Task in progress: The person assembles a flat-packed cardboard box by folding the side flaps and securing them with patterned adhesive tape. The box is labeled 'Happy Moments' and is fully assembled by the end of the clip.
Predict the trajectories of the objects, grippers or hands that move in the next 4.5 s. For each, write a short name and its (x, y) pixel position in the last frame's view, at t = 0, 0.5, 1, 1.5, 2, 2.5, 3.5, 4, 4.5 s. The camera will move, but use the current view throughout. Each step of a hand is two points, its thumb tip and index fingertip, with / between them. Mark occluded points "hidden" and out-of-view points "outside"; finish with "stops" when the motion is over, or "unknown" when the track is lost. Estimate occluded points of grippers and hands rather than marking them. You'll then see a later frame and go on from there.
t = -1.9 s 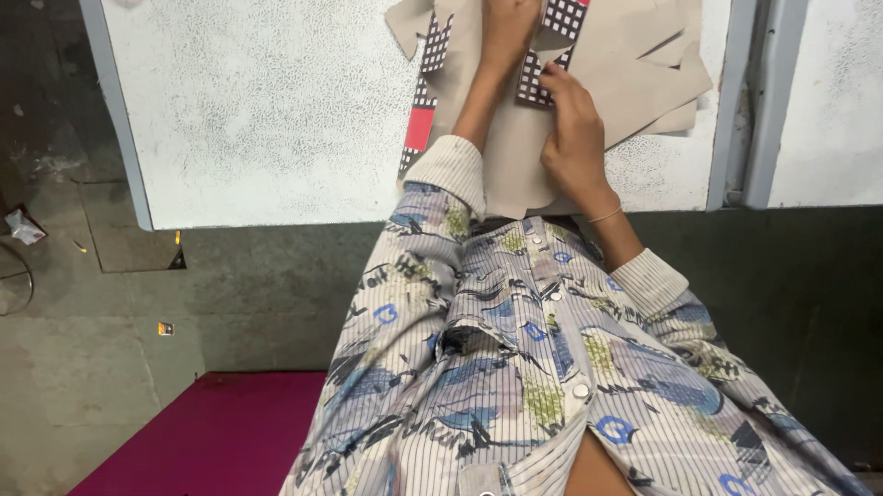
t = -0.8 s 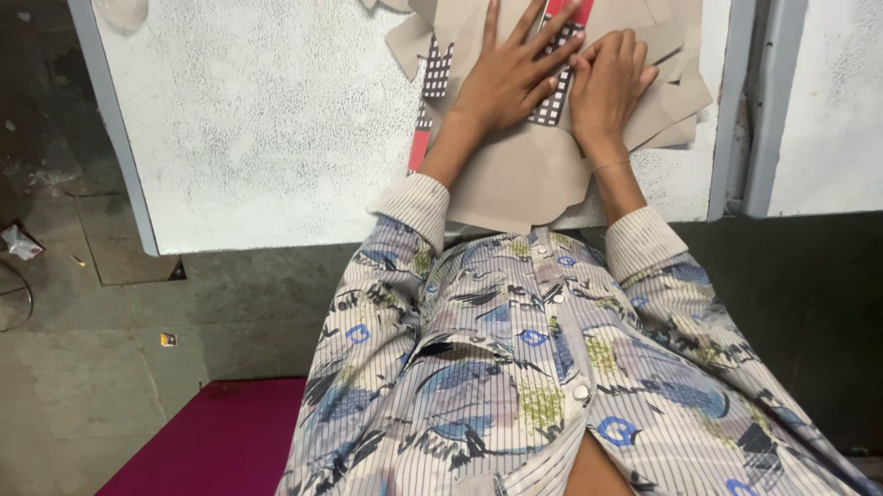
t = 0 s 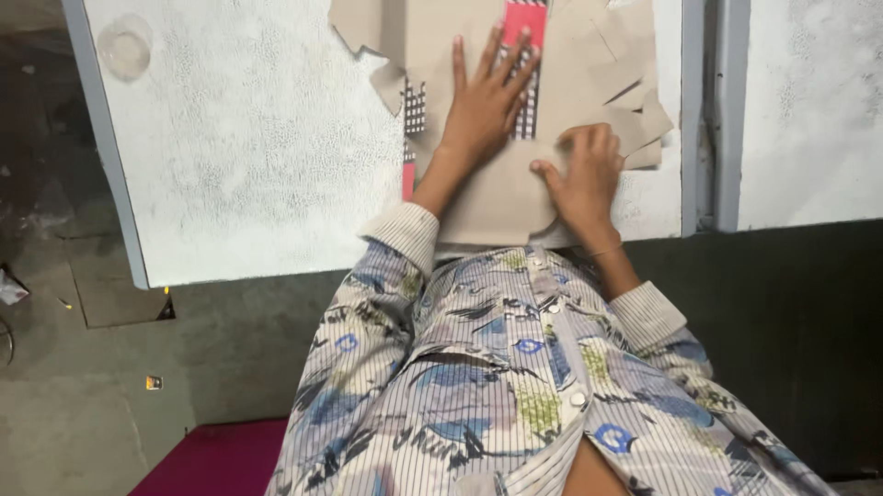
Happy Moments cardboard box: (476, 83) (484, 63) (472, 70) stops
left hand: (525, 92)/(539, 45) (529, 53)/(520, 22) (542, 122)/(546, 79) (535, 116)/(547, 75) (543, 114)/(545, 67) (534, 109)/(543, 60) (531, 110)/(542, 62) (537, 132)/(531, 73) (507, 238)/(512, 178)
right hand: (540, 158)/(569, 138) (556, 187)/(558, 145) (543, 176)/(547, 141) (515, 192)/(551, 134) (509, 198)/(545, 137) (542, 93)/(562, 96) (551, 185)/(570, 197) (550, 201)/(571, 195) (529, 177)/(521, 138)

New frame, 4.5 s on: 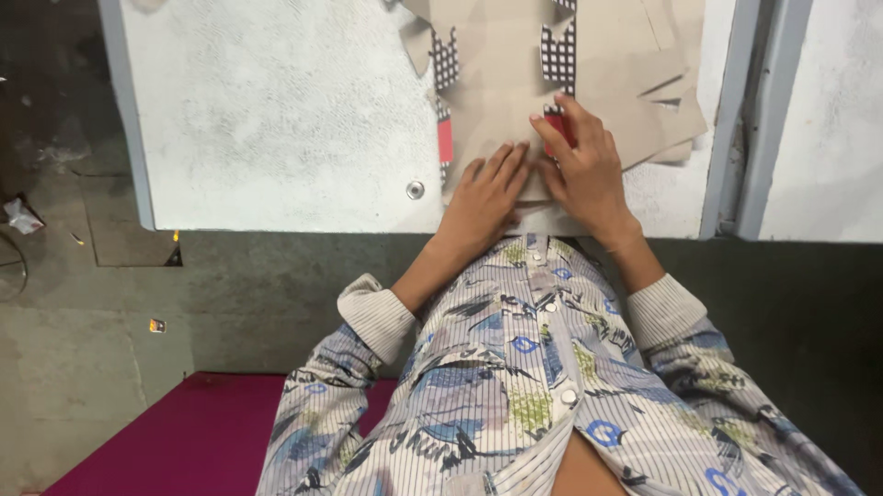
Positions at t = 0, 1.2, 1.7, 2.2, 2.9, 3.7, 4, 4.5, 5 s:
Happy Moments cardboard box: (504, 41) (503, 29) (518, 28) (525, 28) (517, 27) (517, 23) (530, 33) (559, 43) (543, 59)
left hand: (515, 222)/(527, 161) (507, 161)/(499, 125) (486, 161)/(476, 125) (476, 152)/(436, 126) (461, 147)/(401, 120) (464, 151)/(410, 120) (480, 159)/(444, 117) (570, 216)/(531, 141) (599, 131)/(552, 86)
right hand: (545, 162)/(542, 119) (549, 163)/(554, 159) (558, 161)/(562, 156) (479, 167)/(487, 157) (503, 161)/(531, 146) (584, 161)/(625, 133) (606, 143)/(655, 101) (692, 136)/(692, 116) (647, 142)/(664, 105)

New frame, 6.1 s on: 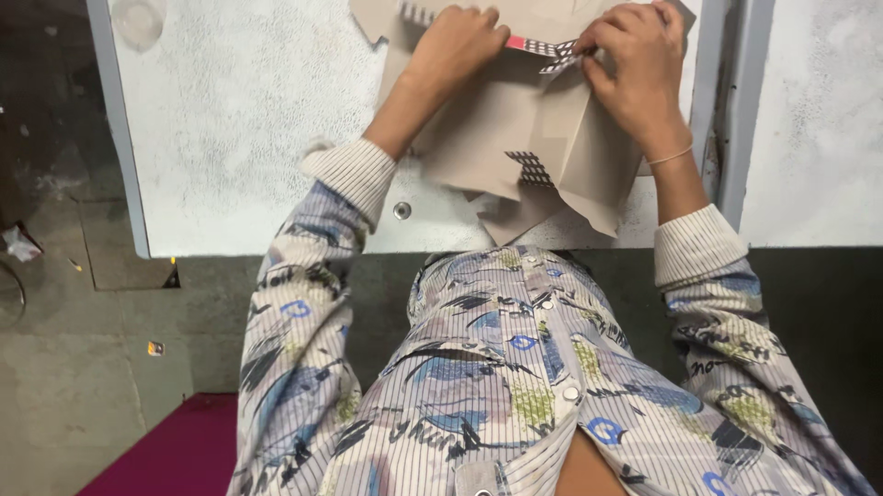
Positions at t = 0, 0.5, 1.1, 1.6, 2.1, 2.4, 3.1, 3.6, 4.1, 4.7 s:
Happy Moments cardboard box: (517, 117) (529, 138) (519, 156) (519, 158) (517, 157) (521, 163) (531, 148) (518, 124) (530, 99) (517, 117)
left hand: (489, 42)/(497, 30) (495, 83)/(499, 67) (497, 78)/(506, 65) (495, 101)/(511, 60) (502, 257)/(494, 215) (480, 234)/(486, 219) (540, 228)/(537, 209) (545, 196)/(546, 177) (515, 175)/(548, 145) (413, 157)/(418, 154)
right hand: (588, 61)/(586, 53) (601, 36)/(606, 31) (553, 72)/(543, 73) (570, 80)/(554, 47) (571, 227)/(570, 221) (605, 245)/(613, 249) (573, 218)/(577, 223) (565, 195)/(575, 176) (593, 208)/(563, 188) (576, 221)/(576, 223)

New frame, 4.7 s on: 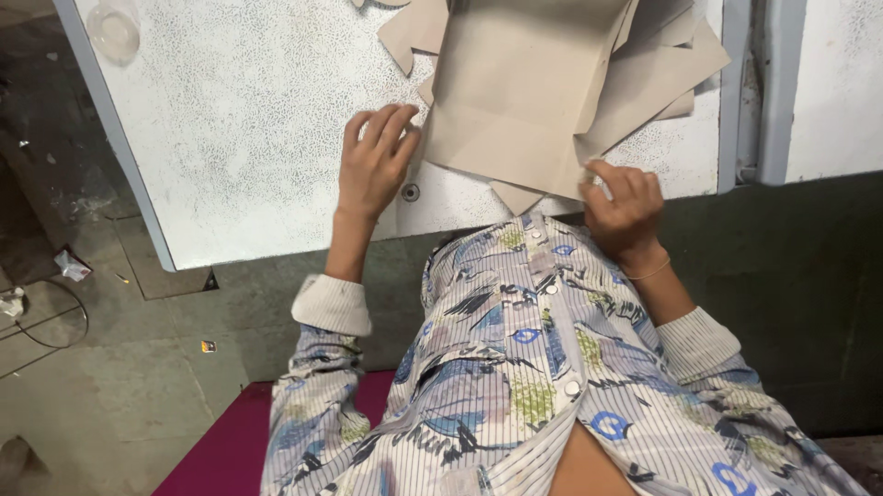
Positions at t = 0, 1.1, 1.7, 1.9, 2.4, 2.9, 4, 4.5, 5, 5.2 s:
Happy Moments cardboard box: (513, 76) (609, 58) (639, 64) (645, 70) (644, 69) (632, 73) (553, 123) (536, 136) (529, 138) (530, 148)
left hand: (408, 136)/(412, 132) (525, 140)/(534, 121) (548, 163)/(576, 140) (549, 163)/(578, 139) (565, 163)/(587, 122) (571, 168)/(584, 137) (553, 32)/(546, 18) (551, 52)/(541, 45) (540, 56)/(539, 46) (544, 56)/(538, 48)
right hand: (590, 181)/(589, 183) (557, 156)/(559, 138) (602, 160)/(613, 163) (611, 162)/(623, 168) (611, 159)/(626, 174) (598, 155)/(607, 159) (636, 53)/(611, 39) (602, 48)/(586, 47) (598, 55)/(581, 54) (571, 66)/(556, 61)

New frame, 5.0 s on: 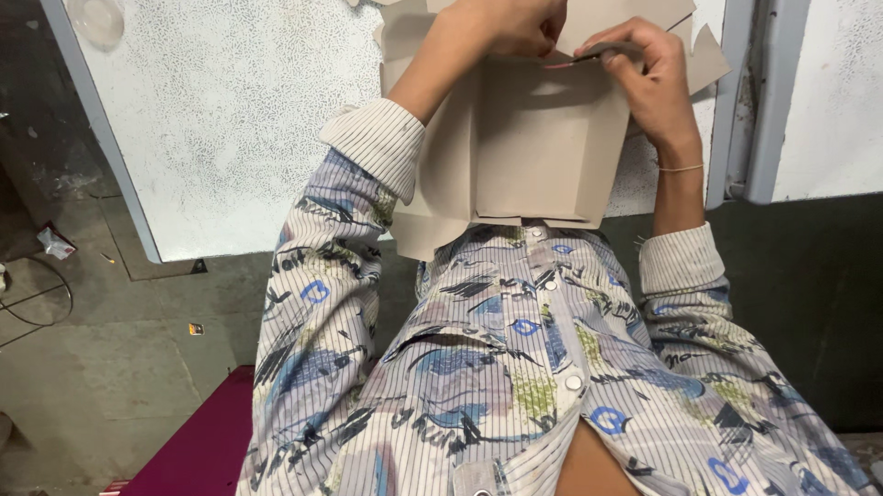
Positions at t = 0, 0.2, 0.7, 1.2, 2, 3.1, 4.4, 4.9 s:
Happy Moments cardboard box: (531, 138) (532, 148) (530, 149) (531, 150) (533, 143) (510, 97) (525, 99) (528, 103)
left hand: (546, 54)/(546, 44) (550, 55)/(545, 46) (548, 65)/(540, 51) (554, 75)/(542, 54) (503, 8)/outside (393, 102)/(386, 99) (456, 166)/(431, 127) (471, 169)/(453, 131)
right hand: (606, 58)/(590, 55) (578, 68)/(564, 62) (572, 75)/(572, 68) (589, 72)/(581, 71) (589, 83)/(594, 37) (669, 79)/(665, 50) (608, 102)/(618, 49) (609, 107)/(623, 55)

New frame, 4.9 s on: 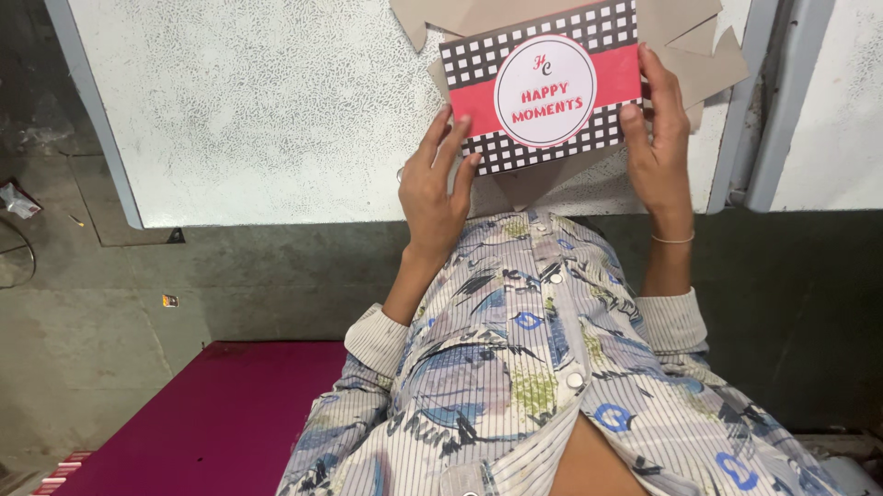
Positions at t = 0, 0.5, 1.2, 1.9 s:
Happy Moments cardboard box: (544, 91) (537, 87) (512, 75) (516, 79)
left hand: (478, 156)/(463, 114) (474, 159)/(472, 117) (435, 139)/(436, 101) (438, 138)/(409, 85)
right hand: (627, 101)/(644, 48) (597, 146)/(622, 69) (570, 143)/(602, 74) (562, 165)/(576, 106)

